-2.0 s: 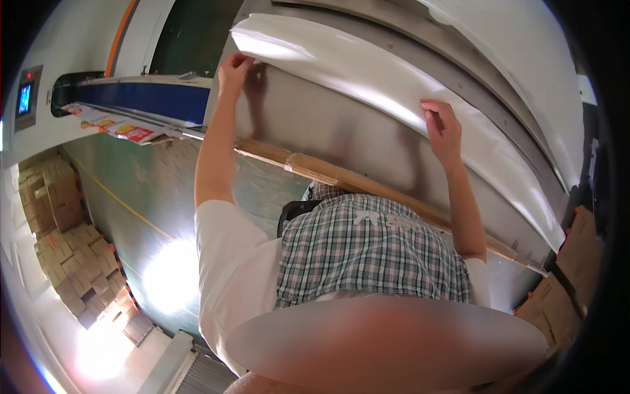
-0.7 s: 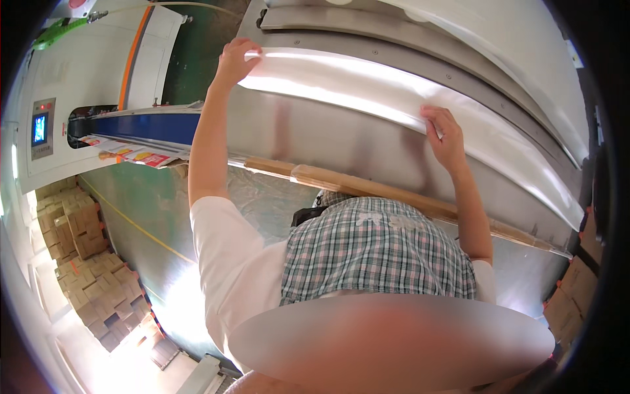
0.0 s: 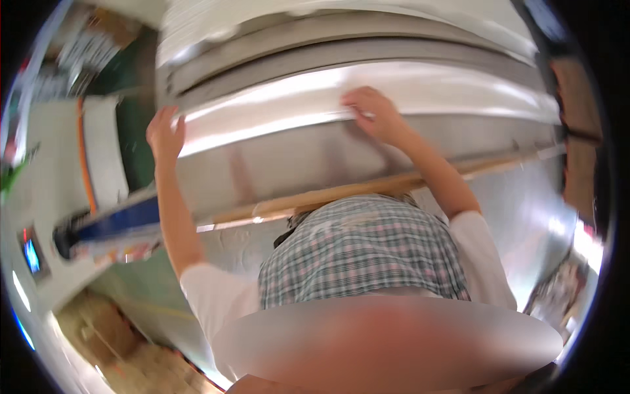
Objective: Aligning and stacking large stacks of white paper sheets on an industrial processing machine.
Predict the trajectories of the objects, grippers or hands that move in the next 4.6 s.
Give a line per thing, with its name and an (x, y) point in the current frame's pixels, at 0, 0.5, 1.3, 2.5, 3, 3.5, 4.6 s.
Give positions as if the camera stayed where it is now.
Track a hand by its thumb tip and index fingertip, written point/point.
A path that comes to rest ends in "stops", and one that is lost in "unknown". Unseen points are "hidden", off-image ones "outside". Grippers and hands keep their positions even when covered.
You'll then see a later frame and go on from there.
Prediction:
long white paper bundle: (354, 92) (398, 112) (448, 97) (526, 114) (455, 132) (443, 147) (418, 181)
left hand: (179, 118)/(173, 109) (180, 164)/(181, 166) (258, 129)/(240, 129) (346, 140)/(338, 132) (307, 149)/(293, 140) (427, 139)/(417, 124) (352, 157)/(330, 146)
right hand: (357, 109)/(348, 103) (448, 110)/(445, 102) (514, 94)/(515, 88) (516, 59)/(517, 58) (514, 112)/(512, 108) (478, 119)/(469, 118) (472, 131)/(458, 121)

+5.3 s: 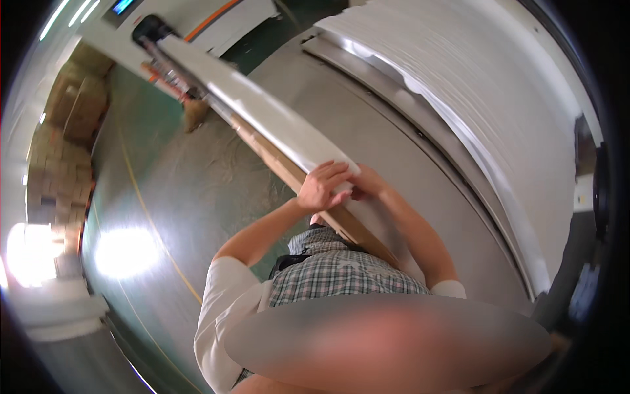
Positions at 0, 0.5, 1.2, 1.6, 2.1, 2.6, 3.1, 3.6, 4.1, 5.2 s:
long white paper bundle: (261, 110) outside outside outside outside outside hidden hidden hidden hidden
long white paper bundle: hidden hidden (421, 79) (417, 78) (421, 86) (426, 98) (461, 137) (475, 163) (487, 159) (399, 232)
left hand: (348, 191)/(351, 173) (312, 61)/(312, 56) (334, 19)/(338, 22) (331, 24)/(334, 26) (373, 48)/(369, 45) (365, 77)/(380, 57) (346, 66)/(365, 46) (321, 60)/(341, 43) (326, 33)/(339, 15) (248, 114)/(269, 96)
right hand: (347, 174)/(350, 176) (416, 155)/(418, 157) (416, 163)/(418, 166) (418, 160)/(420, 165) (418, 159)/(421, 163) (378, 60)/(386, 56) (493, 171)/(501, 167) (532, 278)/(543, 257) (549, 280)/(558, 270) (492, 338)/(498, 328)

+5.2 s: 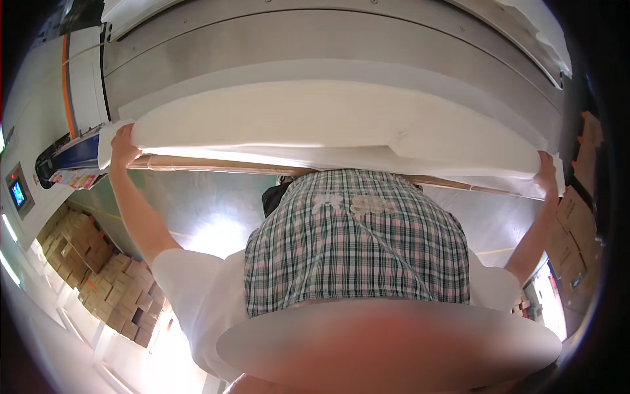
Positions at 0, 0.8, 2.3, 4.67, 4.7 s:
long white paper bundle: (335, 120) (335, 74) (285, 53) (238, 102) (230, 104)
left hand: (137, 148)/(132, 119) (258, 108)/(260, 91) (114, 115)/(108, 108) (186, 125)/(176, 116) (187, 126)/(176, 118)
right hand: (536, 163)/(538, 148) (521, 93)/(519, 89) (167, 106)/(153, 109) (408, 111)/(401, 96) (395, 111)/(390, 96)

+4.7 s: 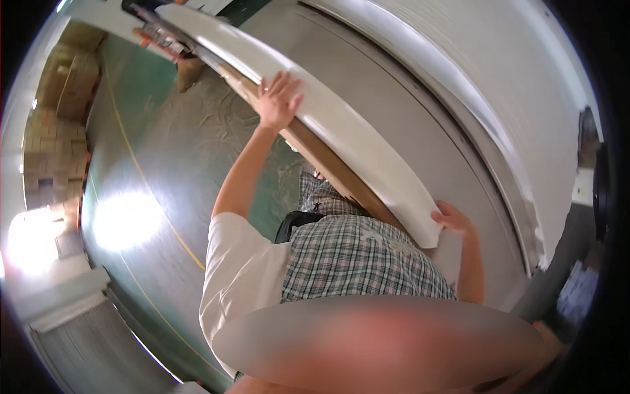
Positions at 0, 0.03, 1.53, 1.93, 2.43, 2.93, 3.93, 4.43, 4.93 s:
long white paper bundle: (330, 120) (323, 116) outside outside outside outside hidden hidden hidden
long white paper bundle: hidden hidden hidden (409, 37) (411, 40) (413, 37) (469, 116) (474, 128) (466, 125)
left hand: (298, 94)/(299, 81) (298, 94)/(298, 82) outside outside outside (357, 26)/(379, 10) (297, 9)/outside (294, 3)/outside outside
right hand: (434, 213)/(430, 205) (427, 207)/(424, 200) (383, 98)/(386, 99) (383, 99)/(384, 100) (384, 99)/(386, 99) (375, 17)/(380, 14) (528, 242)/(539, 214) (537, 245)/(546, 236) (529, 269)/(542, 257)

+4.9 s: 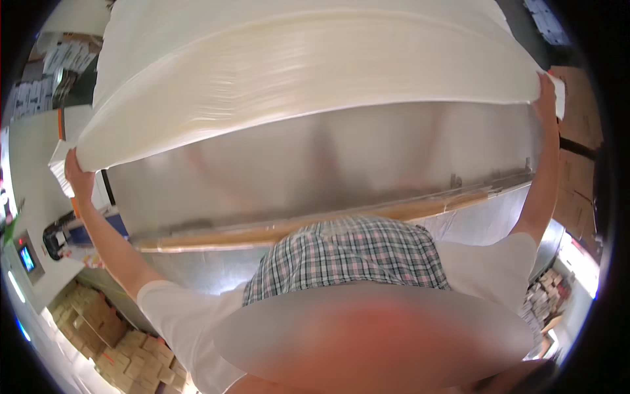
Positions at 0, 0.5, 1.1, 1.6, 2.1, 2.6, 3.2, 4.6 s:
long white paper bundle: (310, 69) (260, 143) (259, 131) (240, 120) (194, 136) (176, 144) (220, 156) (285, 139)
left hand: (91, 161)/(75, 146) (115, 202)/(106, 185) (111, 183)/(118, 169) (172, 164)/(174, 149) (140, 176)/(135, 170) (91, 195)/(87, 192) (131, 161)/(134, 164) (141, 187)/(136, 184)
right hand: (534, 92)/(538, 70) (492, 119)/(493, 97) (499, 97)/(480, 82) (433, 65)/(425, 46) (235, 131)/(220, 126) (188, 152)/(175, 150) (245, 153)/(226, 141) (470, 79)/(468, 69)

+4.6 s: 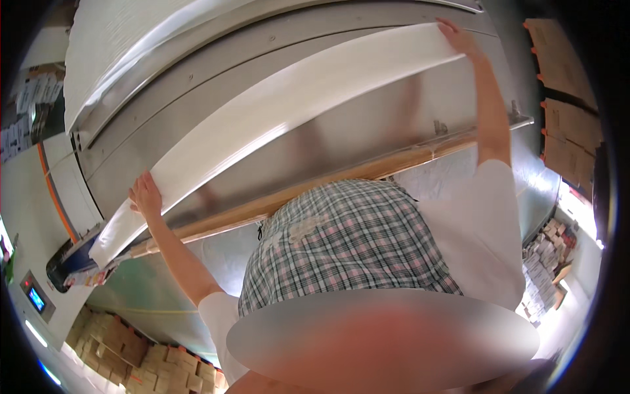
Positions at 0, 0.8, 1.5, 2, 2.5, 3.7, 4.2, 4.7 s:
long white paper bundle: (285, 98) (265, 193) (249, 189) (226, 189) (171, 221) (58, 273) stops
long white paper bundle: hidden hidden hidden hidden hidden hidden (162, 30) (156, 44)
left hand: (148, 173)/(142, 173) (137, 208)/(132, 206) (279, 152)/(262, 161) (264, 154)/(253, 143) (232, 177)/(207, 164) (78, 127)/(78, 126) (78, 104)/(82, 97) (77, 113)/(80, 108)
right hand: (441, 31)/(438, 24) (315, 126)/(318, 127) (329, 128)/(334, 131) (396, 117)/(375, 104) (305, 158)/(296, 138) (250, 92)/(260, 93) stops

